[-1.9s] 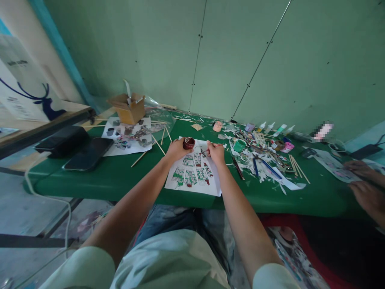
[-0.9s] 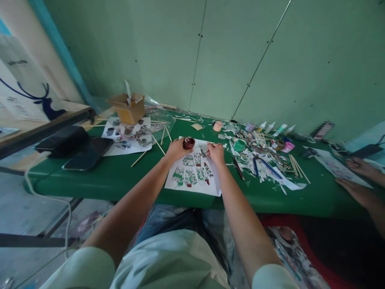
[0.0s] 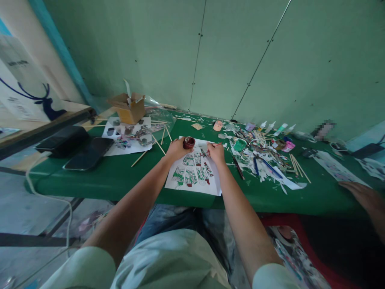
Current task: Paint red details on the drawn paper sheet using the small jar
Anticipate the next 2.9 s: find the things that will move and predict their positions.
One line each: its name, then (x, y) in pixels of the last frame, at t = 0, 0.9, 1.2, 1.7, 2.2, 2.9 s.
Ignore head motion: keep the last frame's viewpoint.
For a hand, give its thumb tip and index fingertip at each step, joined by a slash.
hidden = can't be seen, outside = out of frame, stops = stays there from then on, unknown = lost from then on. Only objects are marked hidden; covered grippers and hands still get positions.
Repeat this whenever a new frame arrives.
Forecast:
right hand: (208, 142)/(208, 150) (208, 142)/(208, 150) (208, 142)/(208, 149) (208, 140)/(209, 148) (215, 136)/(211, 144) (214, 136)/(209, 143)

